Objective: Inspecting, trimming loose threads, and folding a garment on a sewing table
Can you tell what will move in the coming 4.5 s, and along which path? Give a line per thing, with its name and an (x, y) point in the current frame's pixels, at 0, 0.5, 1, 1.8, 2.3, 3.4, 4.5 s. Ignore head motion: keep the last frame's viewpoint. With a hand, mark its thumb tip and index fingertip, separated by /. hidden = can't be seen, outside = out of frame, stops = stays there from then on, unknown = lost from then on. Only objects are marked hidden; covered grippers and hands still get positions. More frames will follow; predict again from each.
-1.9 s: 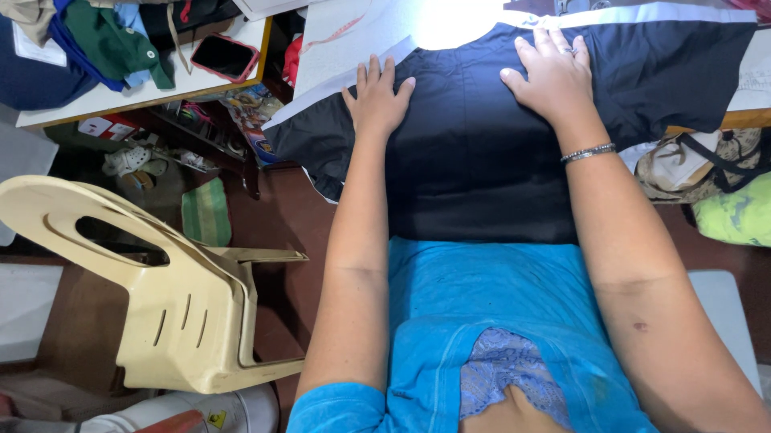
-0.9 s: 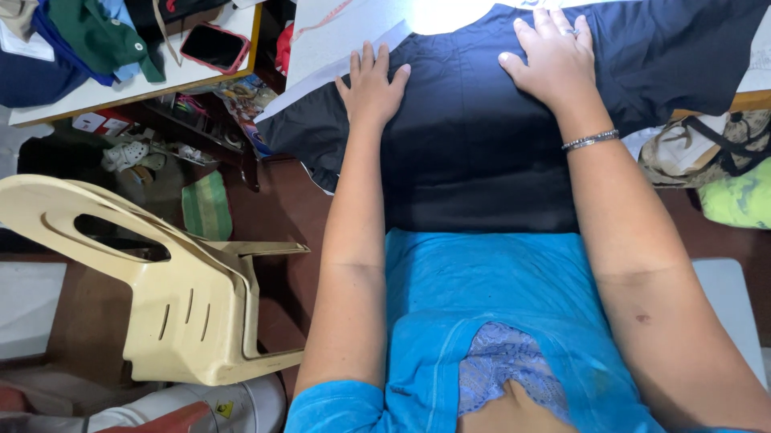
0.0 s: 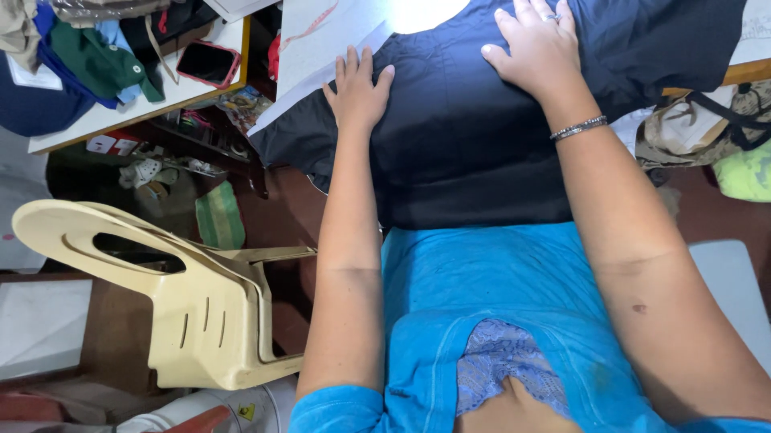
right hand: (483, 49)/(498, 15) (482, 49)/(498, 17) (483, 49)/(498, 13) (482, 49)/(497, 15) (482, 50)/(497, 15) (485, 50)/(499, 22) (490, 46)/(506, 35)

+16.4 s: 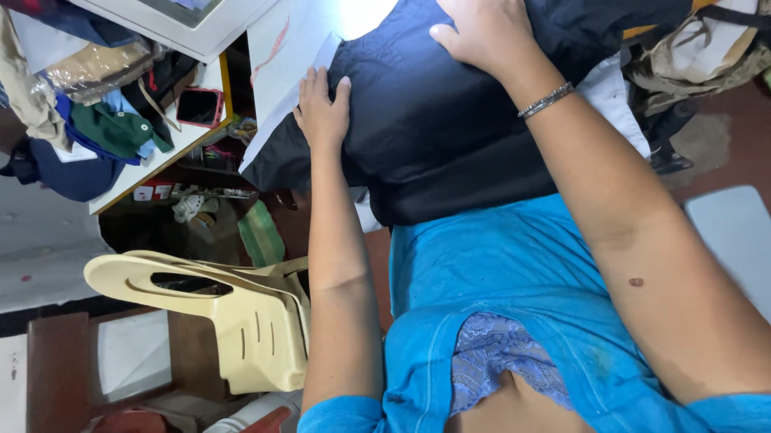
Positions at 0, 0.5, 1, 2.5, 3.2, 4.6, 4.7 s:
black shirt with white trim: (418, 106) (418, 106) (418, 106) (418, 106) (418, 106) (437, 98) (442, 98)
left hand: (345, 79)/(324, 67) (346, 81)/(323, 68) (345, 81)/(325, 69) (349, 83)/(324, 67) (402, 85)/(384, 52) outside outside

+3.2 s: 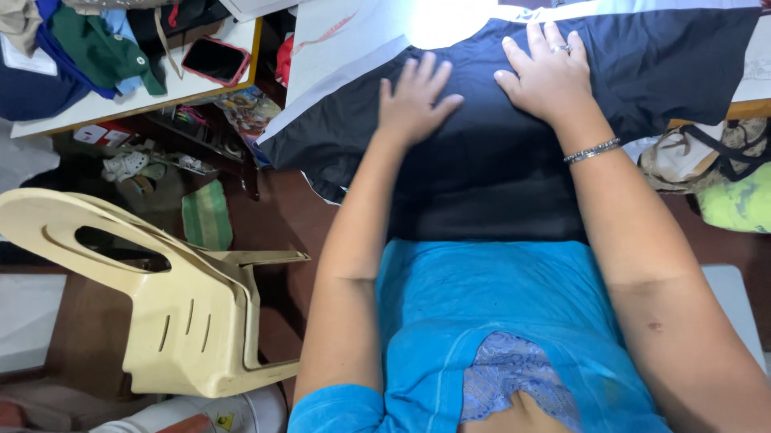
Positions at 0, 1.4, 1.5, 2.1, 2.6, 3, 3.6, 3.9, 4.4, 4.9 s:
black shirt with white trim: (470, 126) (485, 121) (486, 123) (484, 109) (482, 119) (485, 118) (485, 117) (484, 118) (485, 124) (490, 126)
red-handled thread snips: hidden outside outside outside (651, 55) (710, 46) (633, 32) (603, 27) (561, 19) (736, 8)
left hand: (461, 97)/(448, 63) outside/(485, 17) (484, 4)/(485, 20) outside/(494, 13) (503, 19)/(498, 22) (498, 13)/(492, 29) (495, 15)/(488, 25) (496, 10)/(492, 20) (505, 30)/(499, 14) (481, 1)/(484, 6)
right hand: (496, 74)/(504, 39) (695, 16)/outside (700, 14)/(719, 0) (721, 6)/outside (658, 52)/(648, 51) (711, 53)/(691, 34) (520, 29)/(538, 34) (517, 28)/(534, 34) (553, 28)/(566, 26) (755, 19)/outside

